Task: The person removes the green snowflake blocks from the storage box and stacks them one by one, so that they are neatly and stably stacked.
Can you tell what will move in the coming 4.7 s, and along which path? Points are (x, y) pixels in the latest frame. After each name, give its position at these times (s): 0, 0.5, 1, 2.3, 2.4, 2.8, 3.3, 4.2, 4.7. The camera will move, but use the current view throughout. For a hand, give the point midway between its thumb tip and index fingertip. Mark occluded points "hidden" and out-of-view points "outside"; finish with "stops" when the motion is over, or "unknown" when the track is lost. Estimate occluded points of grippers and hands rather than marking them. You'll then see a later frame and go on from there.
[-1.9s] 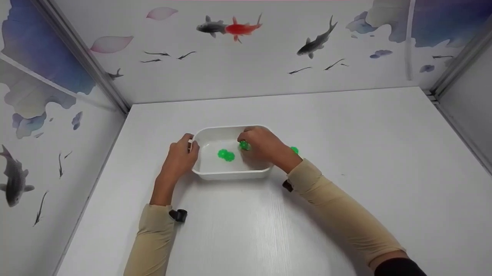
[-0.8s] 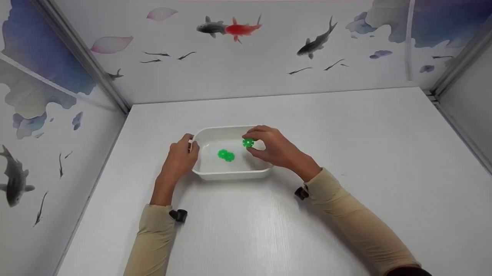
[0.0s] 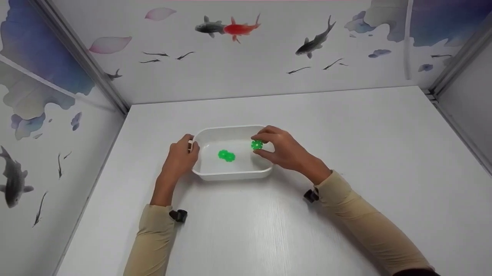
green snowflake block: (257, 145) (262, 144) (268, 144) (291, 144) (293, 143) (292, 147) (292, 150) stops
right hand: (257, 148) (263, 148) (271, 147) (290, 148) (292, 147) (294, 149) stops

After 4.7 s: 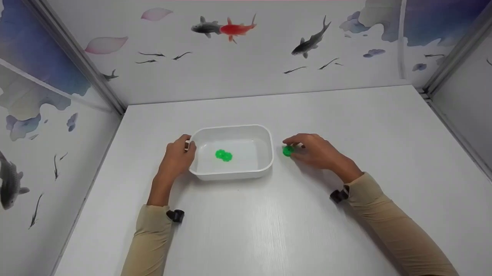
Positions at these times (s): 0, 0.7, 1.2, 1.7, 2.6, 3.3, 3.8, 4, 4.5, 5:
right hand: (291, 151) (288, 151) (288, 150) (288, 150) (282, 143) (272, 141) (257, 143) (251, 143) (242, 145) (235, 147)

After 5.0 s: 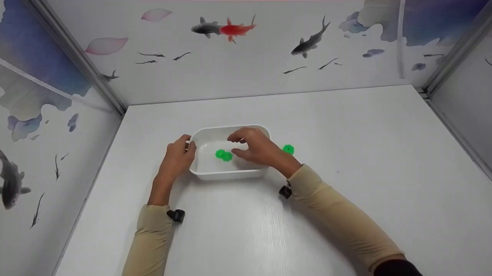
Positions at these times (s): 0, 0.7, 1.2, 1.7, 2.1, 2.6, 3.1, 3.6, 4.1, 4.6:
green snowflake block: (227, 156) (227, 156) (227, 154) (227, 154) (228, 154) (231, 148) (232, 142) (239, 140) (247, 141) (259, 138)
right hand: (235, 147) (225, 158) (229, 156) (230, 157) (232, 158) (232, 149) (233, 145) (240, 143) (248, 145) (260, 142)

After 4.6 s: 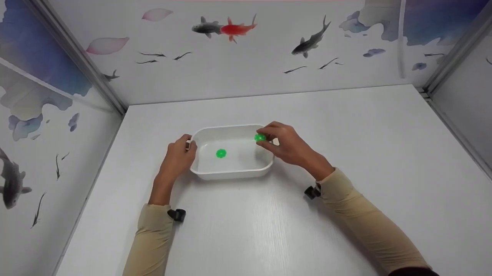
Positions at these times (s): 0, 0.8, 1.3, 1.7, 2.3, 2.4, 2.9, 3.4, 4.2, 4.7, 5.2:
green snowflake block: (260, 138) (268, 137) (279, 136) (286, 139) (289, 144) (289, 146) stops
right hand: (261, 141) (269, 140) (280, 140) (287, 142) (291, 147) stops

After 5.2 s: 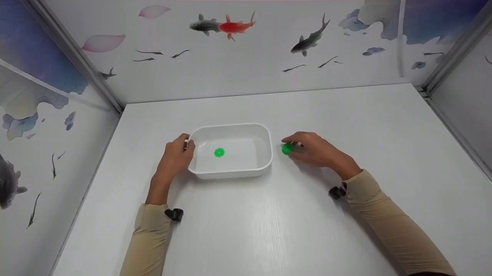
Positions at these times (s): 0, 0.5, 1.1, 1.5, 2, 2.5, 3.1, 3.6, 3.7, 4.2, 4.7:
right hand: (290, 150) (288, 149) (279, 138) (266, 138) (247, 142) (233, 151) (223, 155) stops

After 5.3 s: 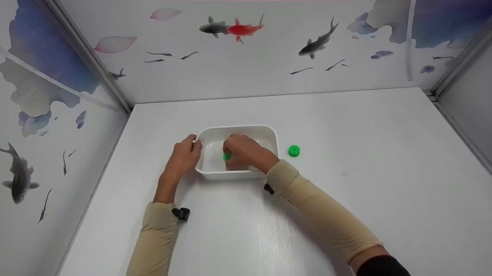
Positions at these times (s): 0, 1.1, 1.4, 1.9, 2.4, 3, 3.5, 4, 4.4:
green snowflake block: (228, 156) (230, 149) (231, 148) (238, 149) (245, 151) (251, 152) (264, 150) (280, 144) (293, 143)
right hand: (232, 159) (232, 153) (232, 152) (240, 152) (247, 155) (255, 155) (267, 155) (282, 149) (293, 148)

